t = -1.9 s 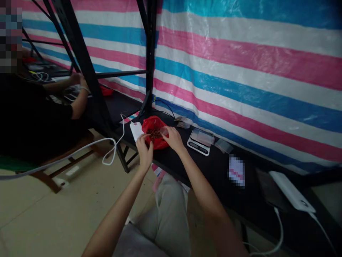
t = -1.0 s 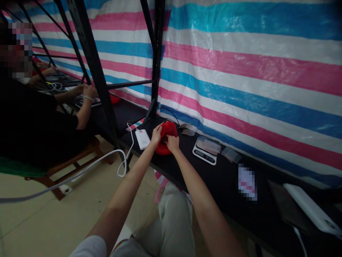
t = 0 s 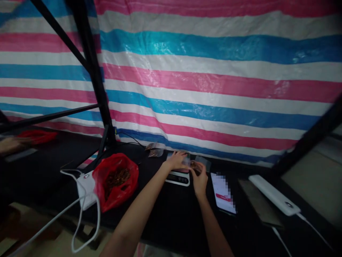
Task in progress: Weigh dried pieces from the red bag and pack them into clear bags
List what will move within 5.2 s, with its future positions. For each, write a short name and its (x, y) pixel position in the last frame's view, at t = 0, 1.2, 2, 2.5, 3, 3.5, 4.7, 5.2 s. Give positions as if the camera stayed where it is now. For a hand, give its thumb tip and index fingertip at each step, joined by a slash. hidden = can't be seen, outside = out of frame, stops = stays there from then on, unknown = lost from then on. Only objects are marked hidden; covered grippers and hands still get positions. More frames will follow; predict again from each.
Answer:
red plastic bag of dried pieces: (116, 181) (116, 181) (119, 174) (121, 181) (122, 180) (118, 178) (118, 176) (115, 180)
small clear plastic scoop: (196, 167) (185, 155) (172, 166) (127, 174) (125, 179) (128, 178) (126, 180) (158, 165)
left hand: (191, 171)/(190, 155) (185, 162)/(186, 156) (120, 176)/(123, 167) (124, 220)/(136, 213) (115, 198)/(103, 193) (109, 196)/(111, 190) (105, 190)/(108, 182) (139, 197)/(126, 184)
right hand: (191, 167)/(196, 162) (187, 157)/(182, 153) (173, 172)/(170, 162) (131, 173)/(126, 169) (129, 178)/(123, 177) (129, 181)/(126, 180) (124, 188)/(124, 178) (152, 170)/(156, 160)

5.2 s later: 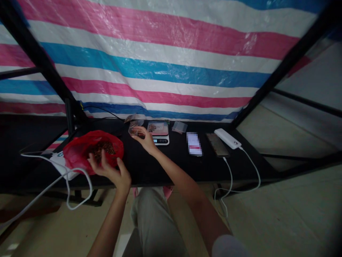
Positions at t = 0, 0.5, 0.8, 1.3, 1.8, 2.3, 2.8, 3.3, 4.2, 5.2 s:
small clear plastic scoop: (137, 132) (165, 130) (164, 129) (166, 129) (168, 127) (168, 124) (168, 124) (169, 124) (167, 124) (174, 124)
left hand: (122, 158)/(105, 151) (158, 132)/(155, 121) (159, 132)/(159, 123) (162, 130)/(161, 121) (161, 130)/(159, 123) (162, 129)/(160, 123) (162, 129)/(160, 122) (165, 130)/(163, 123) (166, 132)/(165, 124) (158, 124)/(156, 115)
right hand: (132, 136)/(134, 128) (162, 131)/(165, 125) (160, 132)/(164, 125) (163, 129)/(166, 124) (166, 128)/(169, 123) (168, 127)/(171, 119) (169, 126)/(170, 121) (171, 126)/(172, 121) (171, 127)/(168, 121) (176, 125)/(177, 123)

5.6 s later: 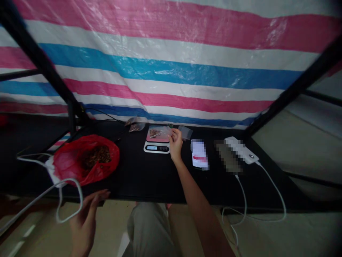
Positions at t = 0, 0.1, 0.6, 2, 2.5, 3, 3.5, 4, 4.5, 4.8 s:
red plastic bag of dried pieces: (87, 160) (87, 160) (92, 158) (97, 155) (87, 160) stops
small clear plastic scoop: (169, 133) (169, 133) (102, 152) (104, 156) (132, 140) (176, 131) (175, 130) (171, 128) (168, 128) (166, 129)
clear zip bag: (158, 133) (158, 133) (158, 133) (158, 133) (158, 133) (160, 132) (162, 132) (153, 128) (155, 130) (158, 131)
left hand: (98, 193)/(103, 190) (84, 200)/(88, 194) (88, 171)/(84, 165) (86, 164)/(93, 158) (91, 177)/(65, 175) (161, 135)/(158, 123) (164, 136)/(164, 129) (155, 131)/(154, 123) (157, 132)/(158, 125) (160, 136)/(161, 128)
right hand: (170, 134)/(173, 129) (168, 136)/(172, 127) (108, 153)/(97, 147) (105, 163)/(99, 157) (129, 145)/(130, 136) (174, 132)/(177, 126) (172, 130)/(175, 125) (169, 130)/(172, 125) (167, 131)/(171, 125) (167, 131)/(168, 126)

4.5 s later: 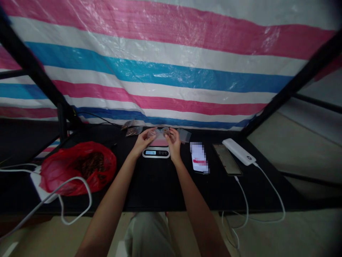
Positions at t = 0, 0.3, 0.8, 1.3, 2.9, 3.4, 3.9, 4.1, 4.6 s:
small clear plastic scoop: (167, 132) (165, 133) (165, 133) (164, 134) (177, 140) (177, 144) (174, 145) (169, 145) (90, 161)
left hand: (156, 136)/(156, 129) (159, 140)/(159, 132) (161, 142)/(161, 134) (161, 142)/(161, 134) (62, 220)/(76, 204) unknown
right hand: (166, 135)/(170, 129) (166, 135)/(167, 130) (167, 136)/(168, 129) (167, 137)/(167, 130) (176, 144)/(180, 136) (176, 146)/(180, 139) (171, 147)/(176, 140) (164, 147)/(170, 139) (93, 161)/(85, 162)

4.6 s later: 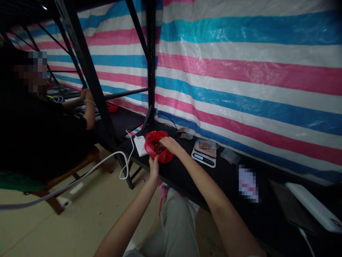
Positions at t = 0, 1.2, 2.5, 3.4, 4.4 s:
small clear plastic scoop: (162, 143) (162, 147) (222, 153) (230, 153) (225, 150)
left hand: (157, 154)/(156, 151) (152, 155)/(150, 151) (174, 151)/(173, 151) (213, 150)/(213, 139) (213, 145)/(211, 141)
right hand: (164, 144)/(159, 143) (164, 151)/(159, 147) (218, 153)/(221, 148) (228, 152)/(231, 149) (225, 151)/(228, 148)

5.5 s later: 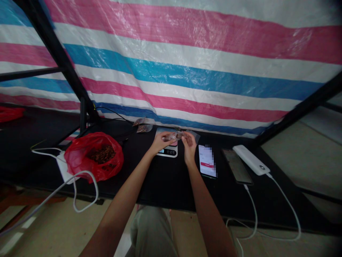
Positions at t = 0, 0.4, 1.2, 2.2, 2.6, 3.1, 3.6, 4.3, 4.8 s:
small clear plastic scoop: (183, 135) (179, 135) (182, 134) (186, 137) (189, 138) (189, 141) (186, 145) (187, 141) (188, 138)
clear zip bag: (171, 137) (170, 138) (170, 138) (153, 130) (156, 128) (157, 128) (157, 128) (158, 129) (169, 135)
left hand: (175, 141)/(175, 134) (177, 143)/(176, 136) (177, 142)/(177, 135) (147, 122)/(156, 121) (159, 126)/(158, 123) (160, 128)/(159, 123) (160, 128)/(159, 123) (162, 129)/(160, 124) (170, 134)/(167, 123)
right hand: (183, 137)/(185, 133) (184, 138)/(183, 131) (186, 138)/(188, 132) (188, 137)/(188, 132) (188, 141)/(193, 133) (187, 144)/(192, 137) (183, 148)/(182, 147) (170, 139)/(168, 140) (193, 134)/(192, 132)

